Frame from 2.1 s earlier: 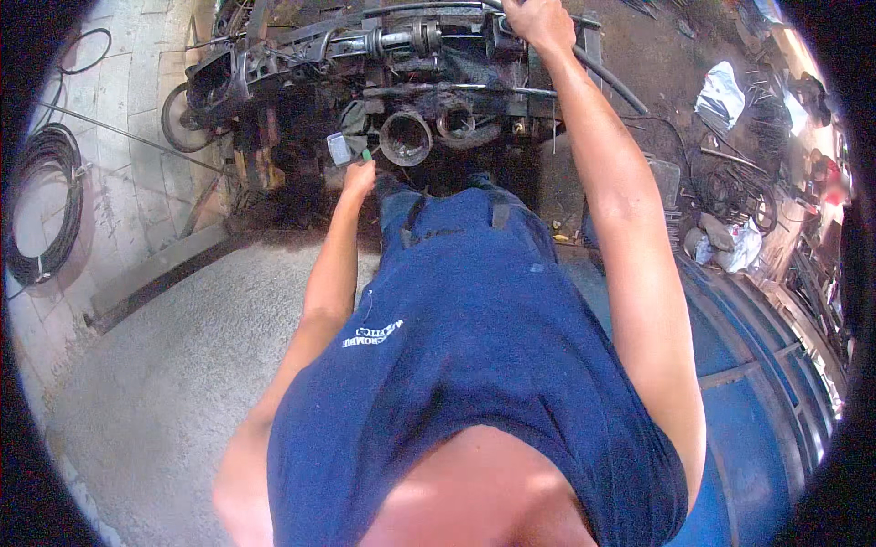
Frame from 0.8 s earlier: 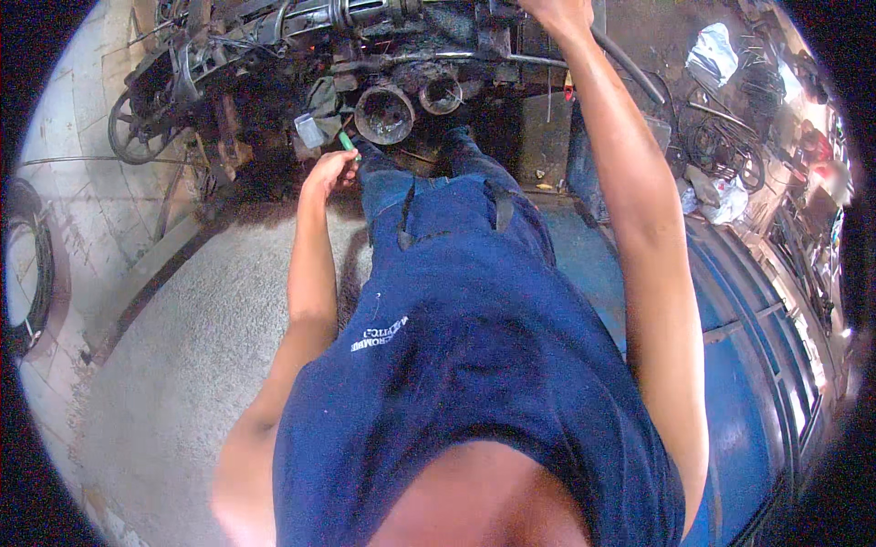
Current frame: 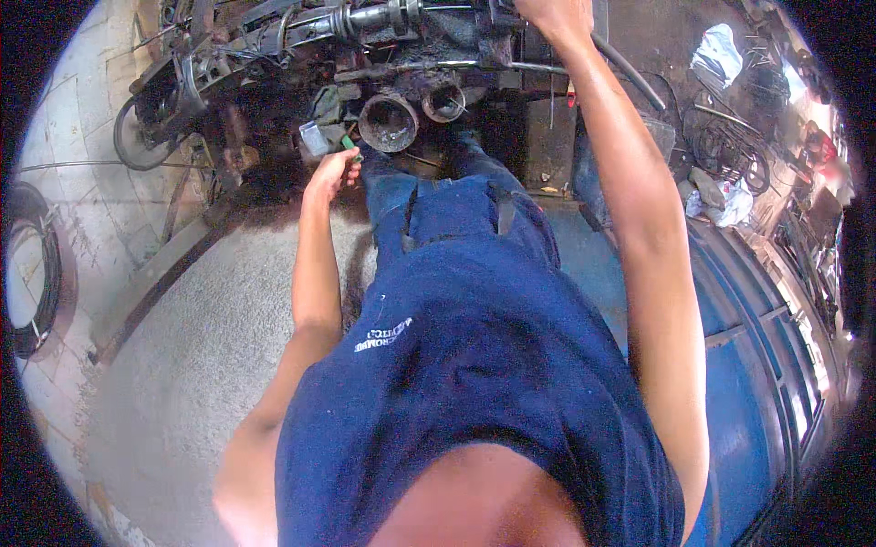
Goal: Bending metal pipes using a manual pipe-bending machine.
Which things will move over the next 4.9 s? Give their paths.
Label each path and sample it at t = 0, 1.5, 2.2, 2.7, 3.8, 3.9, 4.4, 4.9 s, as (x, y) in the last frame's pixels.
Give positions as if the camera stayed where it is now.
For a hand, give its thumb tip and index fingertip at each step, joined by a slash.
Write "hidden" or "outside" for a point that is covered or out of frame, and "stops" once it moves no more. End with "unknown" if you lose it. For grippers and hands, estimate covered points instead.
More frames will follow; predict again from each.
long bent metal pipe: (580, 25) outside stops
thin metal rod: (553, 96) (545, 81) (528, 144) (193, 101) (168, 88) (160, 99) (174, 85) (228, 105)
left hand: (357, 146)/(356, 158) (374, 162)/(363, 156) (335, 126)/(330, 120) (152, 117)/(152, 115) (129, 107)/(138, 103) (140, 96)/(143, 100) (130, 112)/(137, 114) (137, 112)/(148, 109)
right hand: outside (539, 113)/(544, 104) (547, 202)/(547, 201) (235, 104)/(248, 116) (182, 68)/(209, 46) (168, 68)/(192, 45) (191, 70)/(213, 52) (272, 118)/(303, 124)

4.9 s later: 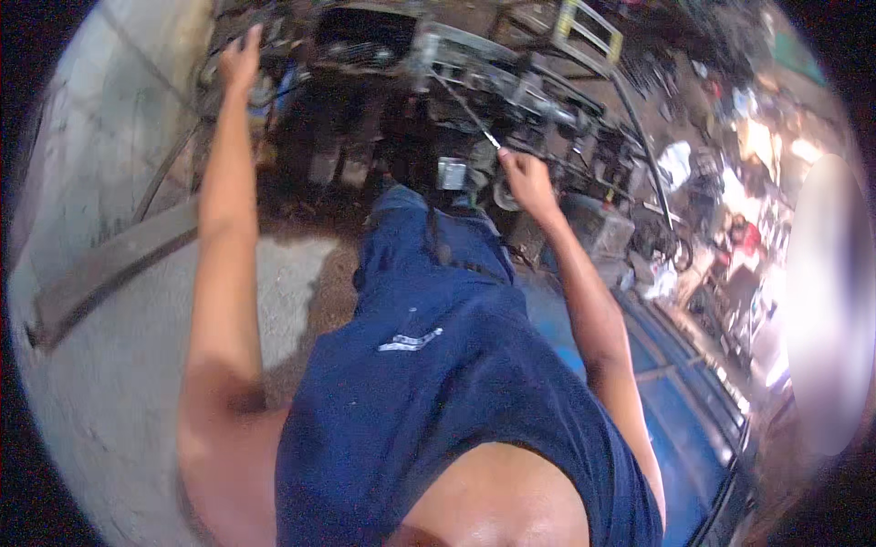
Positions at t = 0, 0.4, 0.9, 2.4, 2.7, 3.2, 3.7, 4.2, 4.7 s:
thin metal rod: (468, 114) (566, 222) (600, 176) hidden hidden hidden hidden hidden hidden
left hand: (265, 23)/(261, 32) (363, 131)/(349, 126) (444, 200)/(431, 193) (452, 169)/(461, 175) (454, 172)/(462, 180) stops
right hand: (507, 154)/(511, 170) (570, 258)/(564, 263) (589, 196)/(589, 196) (645, 130)/(644, 134) stops

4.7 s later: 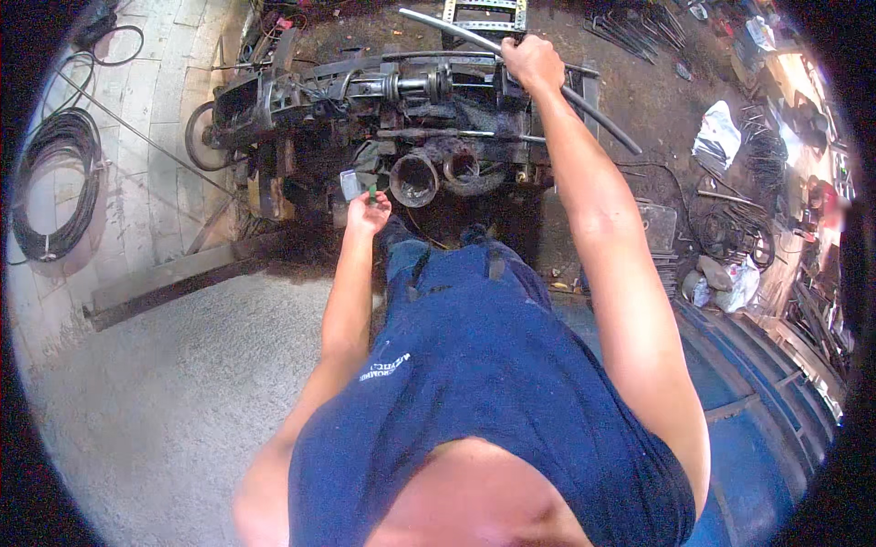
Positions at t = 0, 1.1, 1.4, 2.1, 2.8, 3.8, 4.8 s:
right hand: (511, 41)/(528, 52) (517, 42)/(533, 54) (519, 43)/(536, 52) (520, 43)/(537, 55) (523, 43)/(540, 53) stops

